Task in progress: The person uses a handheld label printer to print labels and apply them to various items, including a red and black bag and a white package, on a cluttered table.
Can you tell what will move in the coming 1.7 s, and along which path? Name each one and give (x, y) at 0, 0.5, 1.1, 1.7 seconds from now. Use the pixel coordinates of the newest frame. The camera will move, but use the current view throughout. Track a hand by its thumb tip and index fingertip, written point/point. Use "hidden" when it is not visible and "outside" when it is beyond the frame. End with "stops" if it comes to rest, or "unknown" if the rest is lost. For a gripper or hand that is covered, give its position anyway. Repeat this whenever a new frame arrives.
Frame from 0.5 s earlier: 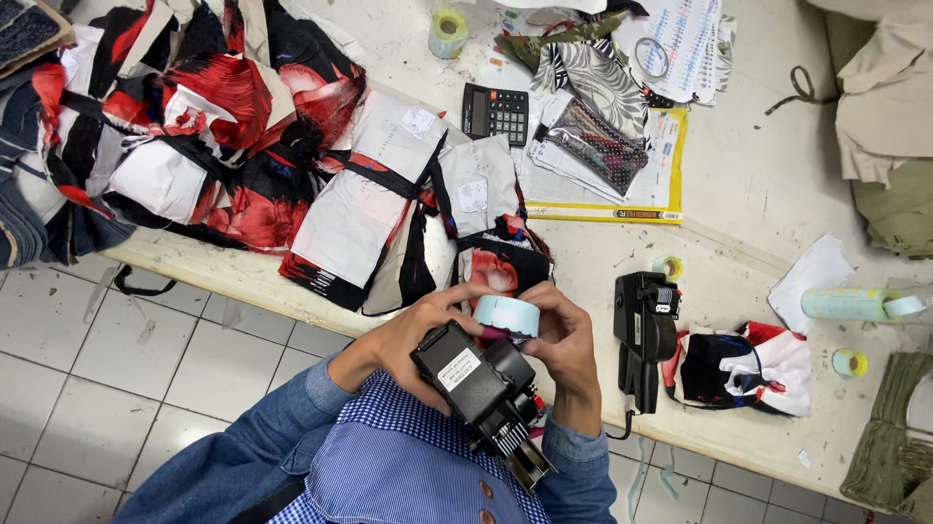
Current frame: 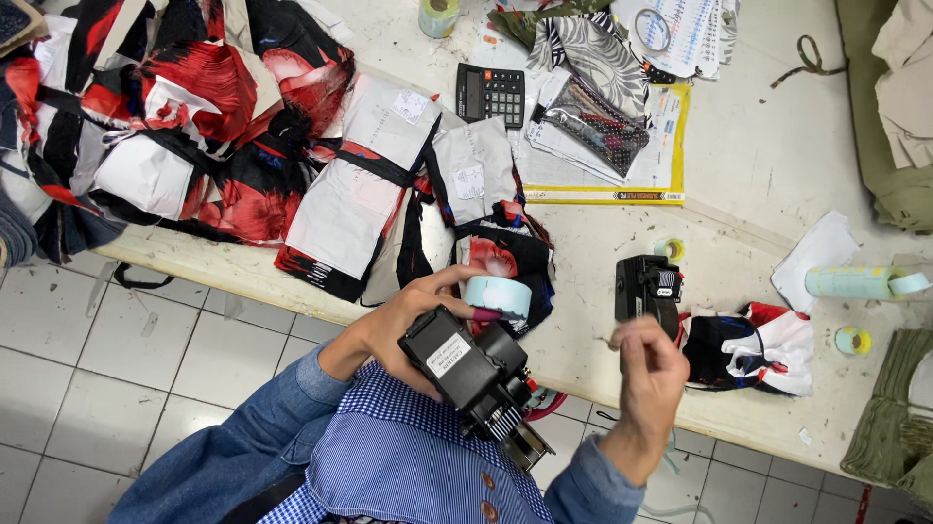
black handheld label gun: (466, 376) (498, 389) (471, 376) (457, 356)
light blue label roll: (497, 297) (520, 314) (496, 304) (520, 281)
left hand: (436, 402)/(483, 320) (469, 419)/(510, 336) (451, 397)/(481, 324) (416, 363)/(489, 281)
right hand: (622, 343)/(611, 348) (568, 342)/(575, 318) (531, 317)/(524, 288) (531, 292)/(530, 272)

